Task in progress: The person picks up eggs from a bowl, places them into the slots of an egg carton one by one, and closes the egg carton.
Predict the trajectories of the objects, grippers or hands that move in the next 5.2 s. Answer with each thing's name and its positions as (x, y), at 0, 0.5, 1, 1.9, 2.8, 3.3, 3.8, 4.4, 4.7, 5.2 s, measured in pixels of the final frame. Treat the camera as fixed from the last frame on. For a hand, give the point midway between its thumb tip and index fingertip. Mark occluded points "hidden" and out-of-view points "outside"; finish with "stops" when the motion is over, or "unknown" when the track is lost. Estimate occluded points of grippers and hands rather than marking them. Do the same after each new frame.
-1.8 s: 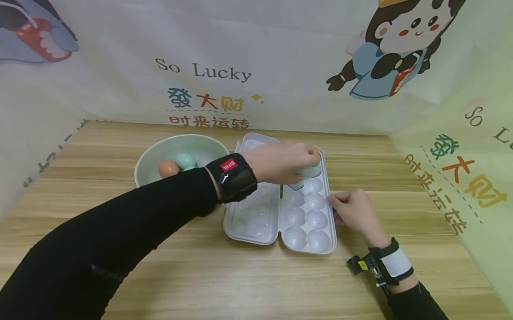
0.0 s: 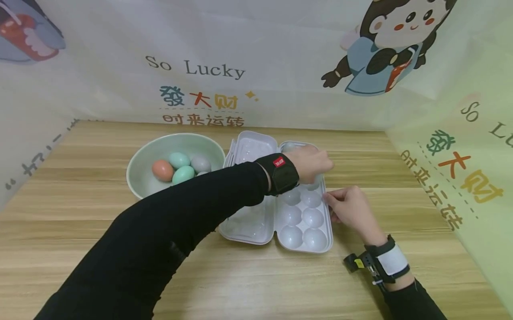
left hand: (306, 174) (304, 179) (304, 179) (304, 177) (269, 160) (222, 159) (188, 177) (186, 182) (188, 182) (191, 191)

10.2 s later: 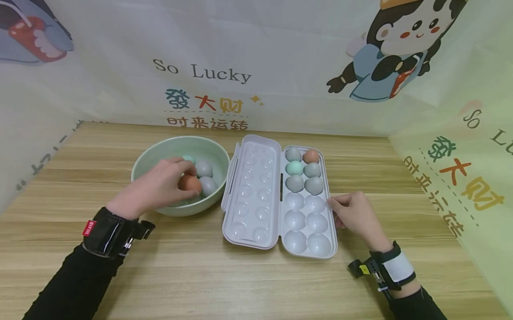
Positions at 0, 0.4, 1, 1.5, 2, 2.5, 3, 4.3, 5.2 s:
brown egg: (190, 185) (190, 181) (192, 168) (195, 166) (198, 165) (205, 165) (209, 169) (250, 165) (298, 183)
left hand: (195, 183) (196, 178) (197, 169) (199, 168) (202, 168) (207, 170) (212, 171) (247, 172) (288, 182)

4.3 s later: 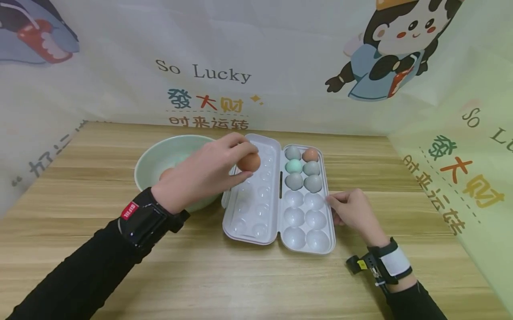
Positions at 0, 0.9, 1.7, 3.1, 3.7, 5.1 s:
brown egg: (248, 162) (297, 181) hidden (296, 201) (296, 200) (295, 197)
left hand: (246, 168) (287, 179) (294, 186) (294, 193) (294, 192) (208, 168)

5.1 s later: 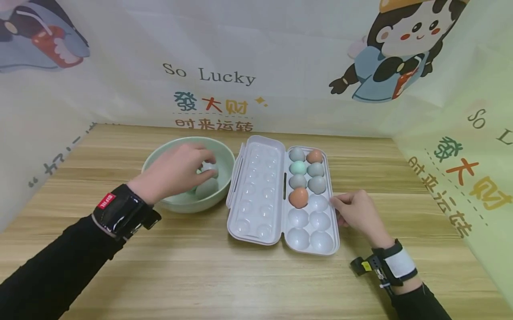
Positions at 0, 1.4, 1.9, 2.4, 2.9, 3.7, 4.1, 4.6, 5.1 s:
gray egg: (207, 188) (207, 188) (211, 186) (211, 186) (210, 186) (210, 185) (210, 184) (208, 179) (205, 166)
left hand: (213, 168) (206, 183) (210, 183) (210, 183) (211, 183) (212, 182) (212, 182) (210, 177) (207, 166)

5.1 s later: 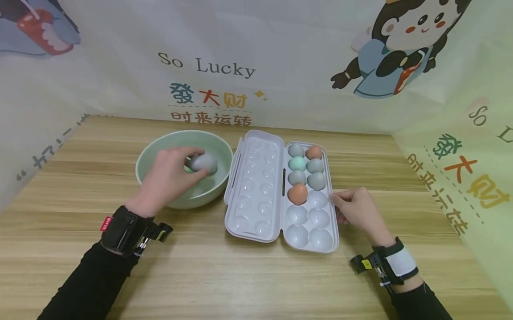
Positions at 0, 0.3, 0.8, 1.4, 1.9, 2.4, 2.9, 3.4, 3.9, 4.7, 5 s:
gray egg: (203, 163) (201, 153) (204, 150) (221, 154) (259, 158) (287, 168) (303, 177) (316, 182) (321, 192) (319, 200) (320, 200)
left hand: (205, 162) (202, 153) (205, 151) (223, 156) (258, 160) (274, 172) (290, 178) (305, 181) (310, 187) (312, 194) (313, 196)

